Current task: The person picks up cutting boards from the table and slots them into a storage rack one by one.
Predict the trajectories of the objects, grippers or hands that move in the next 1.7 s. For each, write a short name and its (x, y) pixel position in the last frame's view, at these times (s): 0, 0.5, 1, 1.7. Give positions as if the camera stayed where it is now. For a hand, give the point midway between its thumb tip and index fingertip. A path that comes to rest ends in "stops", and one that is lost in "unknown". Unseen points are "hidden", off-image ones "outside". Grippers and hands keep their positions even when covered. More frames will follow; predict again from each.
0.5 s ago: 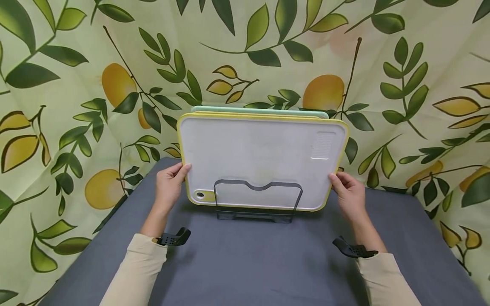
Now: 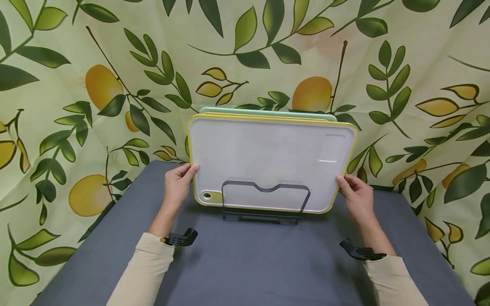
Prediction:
white cutting board with yellow rim: (270, 163) (283, 162) (290, 159) (288, 157)
dark wire storage rack: (263, 203) (275, 202) (281, 200) (280, 196)
mint green cutting board: (266, 155) (278, 154) (285, 152) (284, 149)
left hand: (197, 164) (211, 162) (219, 159) (220, 156)
right hand: (341, 177) (354, 177) (360, 175) (359, 172)

